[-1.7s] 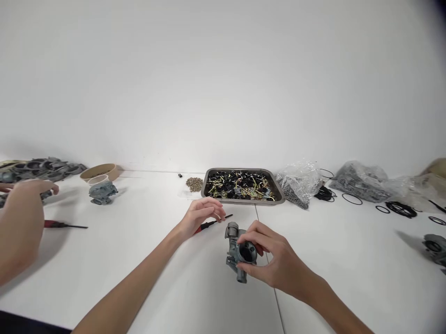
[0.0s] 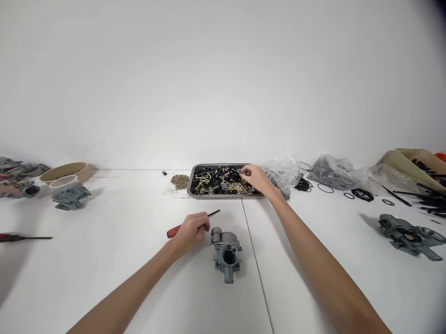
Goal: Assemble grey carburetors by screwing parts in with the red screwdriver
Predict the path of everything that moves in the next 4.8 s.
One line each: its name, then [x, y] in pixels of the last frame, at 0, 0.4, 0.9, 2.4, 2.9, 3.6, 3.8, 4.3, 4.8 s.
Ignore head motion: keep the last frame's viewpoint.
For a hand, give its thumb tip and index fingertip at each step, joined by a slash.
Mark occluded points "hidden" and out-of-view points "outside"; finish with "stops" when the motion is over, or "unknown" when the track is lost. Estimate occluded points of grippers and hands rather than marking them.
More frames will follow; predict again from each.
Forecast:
brass shaft: hidden hidden hidden [211, 186] [203, 196] [197, 255] [202, 253] [202, 214] [192, 202]
left hand: [196, 228]/[205, 234] [197, 226]/[206, 232] [196, 228]/[207, 234] [205, 202]/[205, 196] [201, 199]/[203, 200] [188, 249]/[183, 248] [194, 249]/[190, 247] [197, 210]/[191, 208] [188, 196]/[185, 196]
right hand: [242, 174]/[240, 174] [241, 180]/[242, 179] [246, 183]/[247, 183] [214, 181]/[215, 182] [208, 198]/[209, 195] [221, 222]/[210, 235] [222, 221]/[211, 235] [225, 217]/[211, 228] [255, 188]/[249, 184]

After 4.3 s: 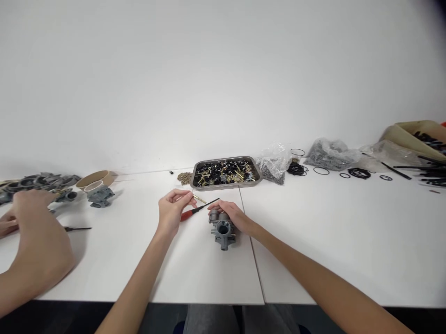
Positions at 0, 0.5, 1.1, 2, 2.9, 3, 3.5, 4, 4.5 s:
brass shaft: [199, 199] [193, 191] [193, 193] [200, 193] [203, 230] [206, 231] [206, 229] [207, 230] [220, 231]
small black plastic cap: hidden hidden hidden [201, 196] [196, 221] [199, 221] [197, 221] [203, 226] [210, 231]
left hand: [195, 195]/[191, 195] [188, 186]/[187, 187] [188, 187]/[187, 187] [202, 193]/[201, 193] [202, 221]/[198, 234] [204, 223]/[199, 237] [203, 221]/[194, 236] [207, 218]/[199, 233] [207, 226]/[208, 236]
right hand: [219, 199]/[209, 210] [249, 176]/[244, 173] [245, 173]/[245, 171] [203, 198]/[203, 195] [214, 200]/[207, 213] [214, 200]/[208, 214] stops

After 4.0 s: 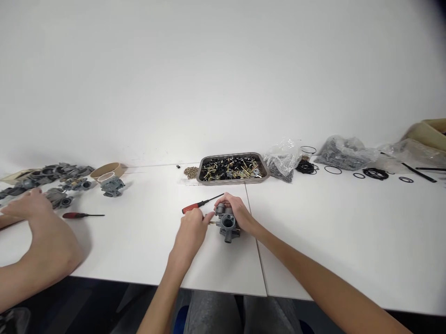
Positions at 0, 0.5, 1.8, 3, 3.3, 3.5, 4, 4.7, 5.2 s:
red-handled screwdriver: [200, 204] [200, 204] [200, 204] [200, 204] [200, 204] [200, 204] [200, 204] [187, 179] [165, 181]
brass shaft: [213, 223] [226, 224] [228, 224] stops
small black plastic cap: [209, 218] [215, 224] [215, 224] stops
left hand: [213, 211]/[205, 225] [213, 219]/[214, 228] [213, 222]/[215, 225] [213, 226]/[214, 223] [214, 226]/[214, 228] [212, 230]/[216, 228] [203, 228]/[209, 224] [183, 178]/[183, 177] [158, 177]/[161, 179]

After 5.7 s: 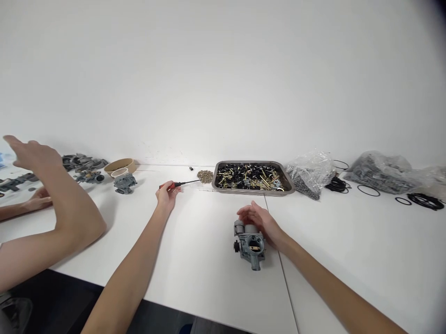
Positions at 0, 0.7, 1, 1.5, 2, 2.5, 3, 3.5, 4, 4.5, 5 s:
red-handled screwdriver: [177, 185] [175, 185] [173, 186] [175, 182] [209, 191] [214, 195] [217, 197] [243, 190] [246, 181] [243, 184] [233, 181]
left hand: [169, 179]/[173, 179] [166, 179]/[169, 180] [165, 179]/[168, 181] [171, 179]/[168, 183] [203, 184]/[202, 189] [212, 188]/[209, 193] [215, 190]/[212, 194] [250, 185]/[239, 184] [254, 174]/[245, 175] [253, 177]/[244, 176] [242, 173]/[235, 174]
right hand: [251, 200]/[239, 215] [250, 201]/[239, 215] [249, 201]/[239, 215] [253, 203]/[244, 205] [245, 209]/[245, 205] [245, 209]/[245, 210] [248, 211]/[247, 214] [252, 212]/[253, 216] [255, 204]/[255, 209] [250, 210]/[250, 213] [256, 208]/[252, 205]

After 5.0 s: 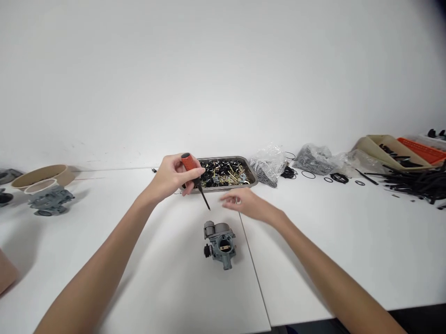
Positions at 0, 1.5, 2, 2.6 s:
red-handled screwdriver: [197, 181] [152, 172] [160, 175] [163, 176]
left hand: [206, 171]/[199, 173] [163, 159]/[153, 169] [171, 162]/[164, 170] [175, 164]/[167, 170]
right hand: [224, 204]/[221, 202] [226, 202]/[221, 203] [224, 249]/[213, 241] [224, 251]/[210, 231]

